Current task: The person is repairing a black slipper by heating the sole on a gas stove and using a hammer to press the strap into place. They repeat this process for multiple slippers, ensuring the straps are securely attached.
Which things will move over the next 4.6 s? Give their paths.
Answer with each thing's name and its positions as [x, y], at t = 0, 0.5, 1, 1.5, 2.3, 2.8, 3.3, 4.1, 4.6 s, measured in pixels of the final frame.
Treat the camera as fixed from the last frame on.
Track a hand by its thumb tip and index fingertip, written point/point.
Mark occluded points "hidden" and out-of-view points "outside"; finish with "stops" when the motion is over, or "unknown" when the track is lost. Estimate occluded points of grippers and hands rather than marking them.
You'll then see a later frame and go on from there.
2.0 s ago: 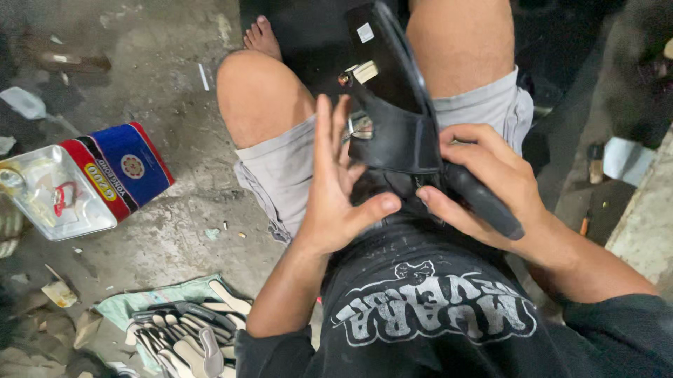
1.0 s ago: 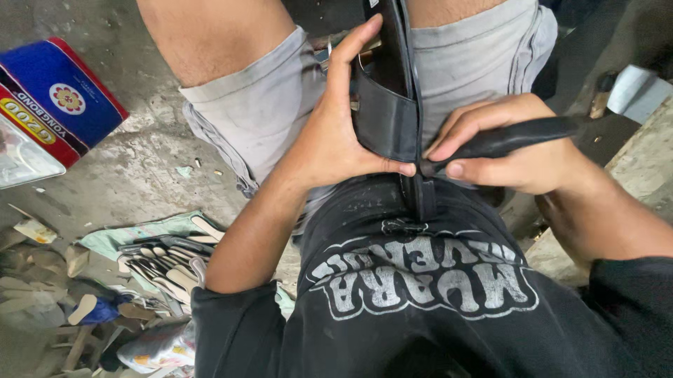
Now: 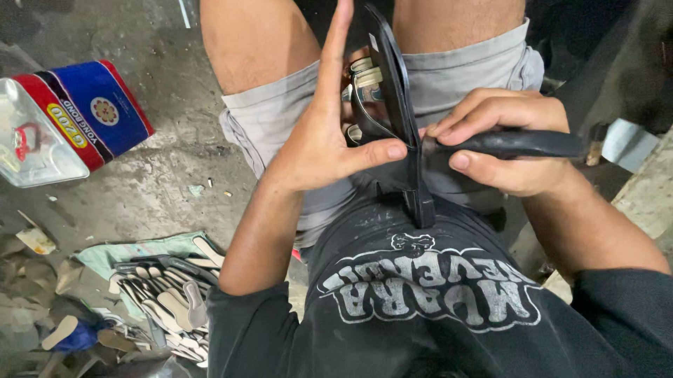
black slipper with gold buckle: [394, 113] [390, 125] [393, 153] [406, 175] [412, 188] [388, 180] [405, 192] [373, 182] [368, 158]
hammer with black handle: [500, 144] [511, 176] [535, 211] [555, 229] [576, 218] [525, 203] [504, 201] [496, 224] [504, 211]
left hand: [406, 155]/[335, 10] [412, 175]/[360, 43] [423, 212]/[394, 95] [425, 215]/[410, 124] [432, 210]/[421, 139] [421, 216]/[421, 119] [420, 224]/[438, 160] [419, 235]/[424, 206] [423, 241]/[422, 216]
right hand: [451, 155]/[451, 139] [450, 186]/[447, 165] [467, 212]/[471, 196] [475, 217]/[485, 203] [480, 221]/[493, 209] [465, 211]/[464, 196] [453, 215]/[455, 204] [453, 231]/[454, 220] [464, 237]/[459, 225]

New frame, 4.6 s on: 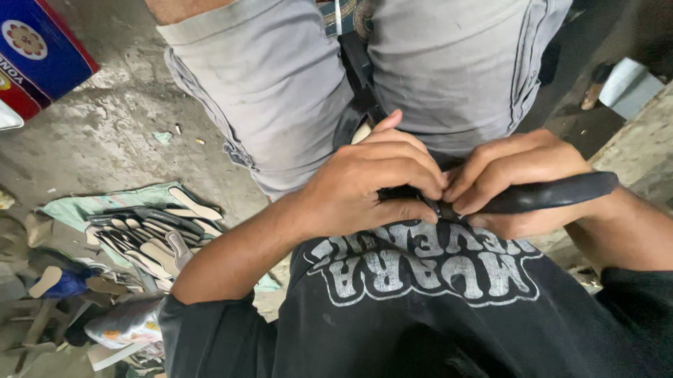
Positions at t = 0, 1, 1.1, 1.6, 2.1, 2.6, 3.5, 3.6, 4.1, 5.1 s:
black slipper with gold buckle: [373, 126] [385, 110] [389, 105] [386, 105] [392, 105] [410, 114] [432, 120] [437, 118] [411, 140] [525, 60]
hammer with black handle: [524, 197] [474, 207] [495, 196] [509, 174] [509, 193] [528, 193] [506, 149] [502, 150] [469, 150] [481, 179]
left hand: [431, 226]/[433, 199] [416, 189]/[362, 32] [413, 190]/[384, 46] [423, 195]/[386, 52] [433, 201]/[391, 34] [430, 196]/[436, 102] [433, 209]/[447, 56] [421, 190]/[421, 22] [403, 157]/[386, 23] [353, 84]/[318, 23]
right hand: [473, 224]/[471, 210] [432, 214]/[455, 174] [448, 213]/[457, 177] [451, 200]/[447, 183] [464, 208]/[461, 195] [479, 211]/[481, 195] [480, 165]/[478, 147] [480, 167]/[477, 149] [456, 170]/[454, 156] [493, 165]/[504, 101]

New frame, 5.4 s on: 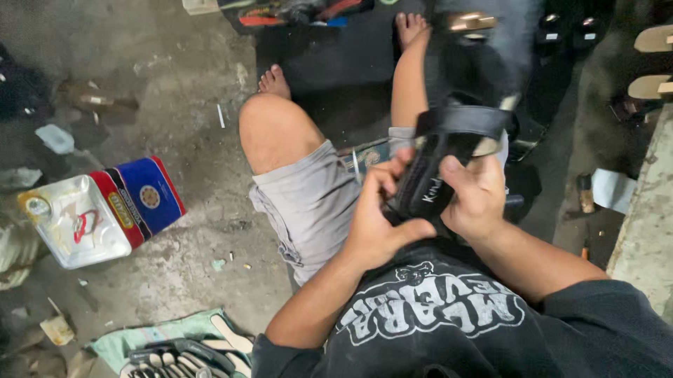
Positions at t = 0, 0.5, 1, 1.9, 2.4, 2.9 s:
black slipper with gold buckle: [457, 121] [382, 146] [365, 173] [370, 152] [370, 148] [299, 135]
left hand: [422, 208]/[392, 180] [375, 146]/[371, 140] [342, 147]/[353, 119] [369, 144]/[361, 129] [373, 141]/[373, 128] [239, 133]/[289, 107]
right hand: [447, 167]/[433, 135] [415, 179]/[396, 177] [406, 195]/[393, 194] [396, 183]/[386, 183] [397, 176]/[384, 175] [431, 173]/[422, 154]

